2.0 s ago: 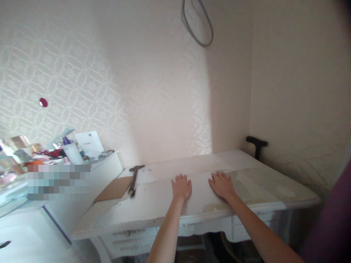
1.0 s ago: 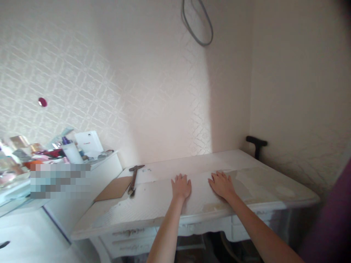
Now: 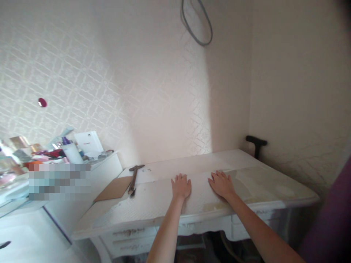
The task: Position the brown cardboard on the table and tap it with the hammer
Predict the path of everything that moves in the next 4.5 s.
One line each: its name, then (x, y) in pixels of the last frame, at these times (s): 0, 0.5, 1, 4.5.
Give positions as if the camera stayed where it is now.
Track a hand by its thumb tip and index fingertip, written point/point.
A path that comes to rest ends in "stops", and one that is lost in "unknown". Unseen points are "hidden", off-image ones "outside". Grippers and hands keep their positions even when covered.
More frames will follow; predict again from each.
left hand: (189, 180)/(185, 176) (189, 180)/(186, 176) (189, 180)/(186, 176) (64, 179)/(56, 180)

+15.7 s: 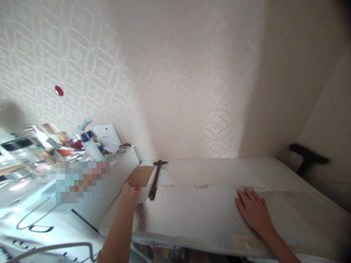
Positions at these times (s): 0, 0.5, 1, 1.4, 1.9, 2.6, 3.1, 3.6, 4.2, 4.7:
brown cardboard piece: (140, 176) (140, 171) (153, 163) (221, 178) (219, 181) stops
small metal nail: hidden hidden hidden hidden hidden hidden (187, 167) (208, 171) (205, 171) (205, 171)
left hand: (133, 182)/(133, 182) (140, 176)/(139, 176) (158, 169)/(159, 170) (220, 185)/(218, 187) (190, 177)/(191, 176) (167, 170)/(166, 169) (185, 169)/(186, 170) (205, 175)/(206, 175) (155, 186)/(150, 186) (153, 181)/(152, 182)
right hand: (239, 199)/(239, 193) (240, 199)/(239, 192) (239, 199)/(238, 192) (243, 198)/(242, 187) (227, 187)/(223, 178) (221, 176)/(220, 172) (222, 177)/(221, 172) (222, 177)/(221, 172) (220, 177)/(220, 172) (220, 178)/(216, 173)

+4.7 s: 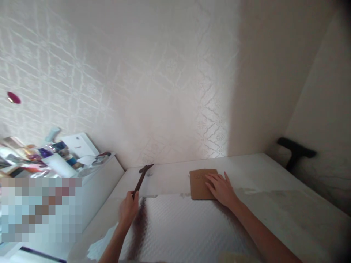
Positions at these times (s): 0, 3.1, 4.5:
hammer: (138, 186) (240, 196) (240, 196)
left hand: (136, 193)/(135, 194) (23, 213)/(16, 218) (26, 212)/(32, 211)
right hand: (208, 182)/(204, 177) (267, 224)/(264, 217) (268, 225)/(264, 220)

